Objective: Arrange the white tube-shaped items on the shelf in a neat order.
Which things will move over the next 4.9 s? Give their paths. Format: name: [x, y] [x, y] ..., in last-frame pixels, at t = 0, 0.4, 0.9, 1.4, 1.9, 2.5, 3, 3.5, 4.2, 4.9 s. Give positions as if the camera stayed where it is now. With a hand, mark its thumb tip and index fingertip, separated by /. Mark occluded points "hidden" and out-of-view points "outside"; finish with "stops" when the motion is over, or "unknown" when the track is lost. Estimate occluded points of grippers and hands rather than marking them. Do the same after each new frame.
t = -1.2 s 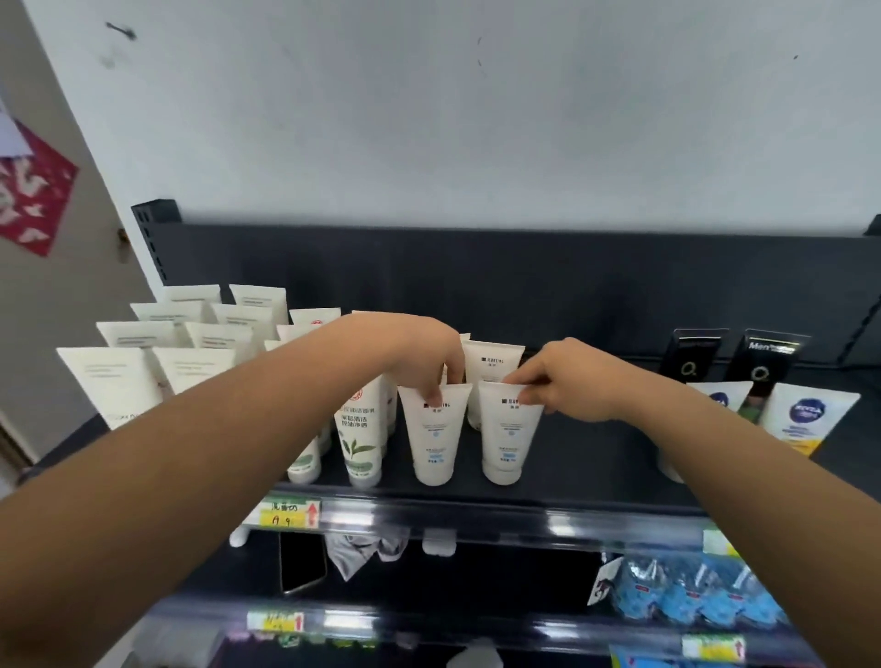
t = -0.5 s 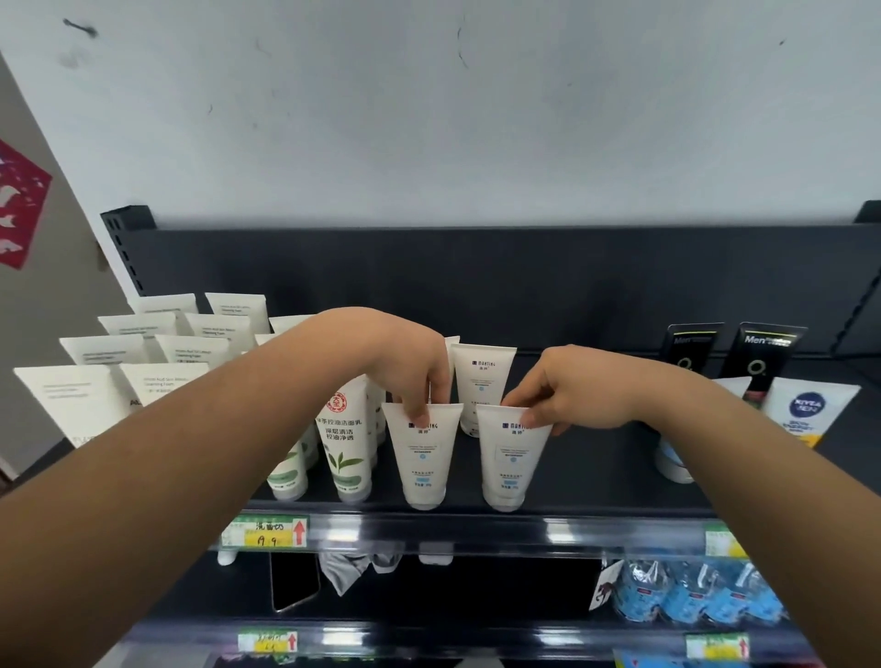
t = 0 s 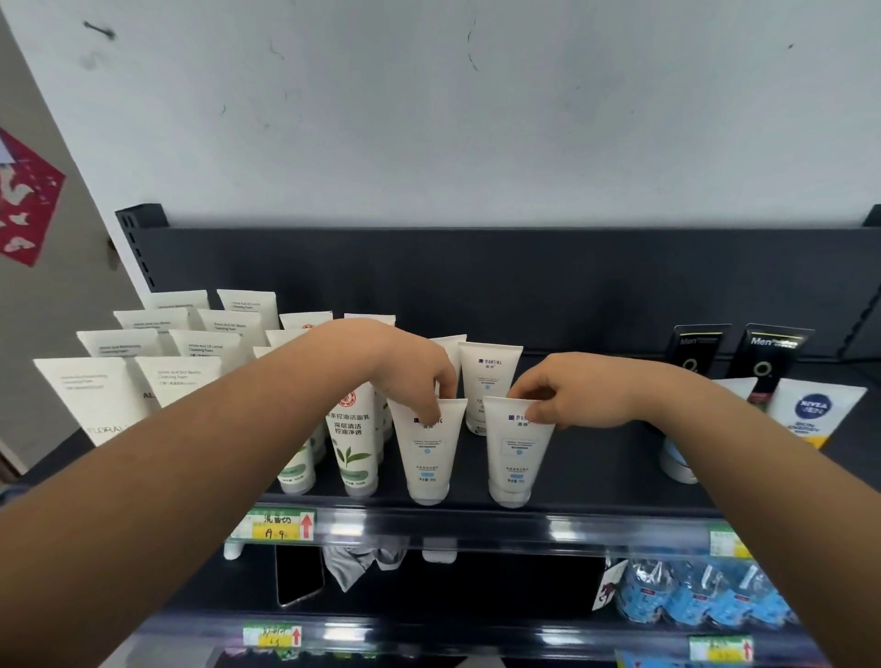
white tube with blue print: [450, 355] [450, 355] [436, 374] [432, 384] [427, 386] stops
white tube with blue print: [487, 379] [487, 379] [487, 379] [511, 387] [514, 389] stops
white and orange Nivea tube: [695, 434] [695, 434] [695, 434] [695, 434] [695, 434] [695, 434] [695, 434] [695, 434] [754, 435] [755, 443]
white and orange Nivea tube: [808, 416] [808, 416] [808, 416] [808, 416] [808, 416] [808, 416] [808, 416] [808, 416] [826, 440] [827, 441]
left hand: [440, 420]/[449, 407] [479, 378]/[460, 367] [442, 346]/[451, 339] [440, 362]/[451, 360] [433, 373]/[444, 376] [437, 373]/[449, 373] [498, 346]/[504, 321] [602, 362]/[610, 303] [719, 412]/[726, 363] [726, 407]/[738, 387]
right hand: [525, 411]/[504, 412] [514, 390]/[491, 379] [499, 359]/[486, 350] [524, 383]/[504, 382] [528, 386]/[508, 385] [522, 388]/[507, 385] [574, 373]/[546, 344] [752, 385]/[719, 330] [856, 406]/[794, 371] [821, 416]/[799, 386]

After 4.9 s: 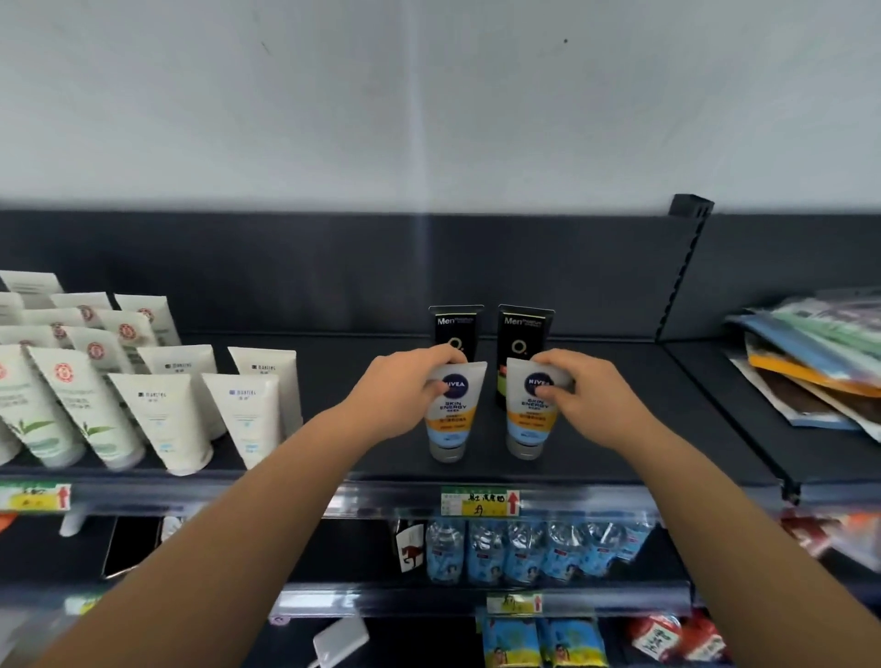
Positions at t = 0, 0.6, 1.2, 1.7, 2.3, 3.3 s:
white and orange Nivea tube: [531, 409] [527, 427] stops
left hand: [444, 379]/[462, 361] [448, 396]/[463, 388] [459, 407]/[470, 386] [450, 320]/[464, 311] [441, 334]/[462, 333] [422, 344]/[415, 305]
right hand: [538, 387]/[528, 361] [533, 403]/[512, 378] [526, 400]/[507, 383] [533, 319]/[516, 306] [547, 335]/[520, 327] [530, 350]/[518, 322]

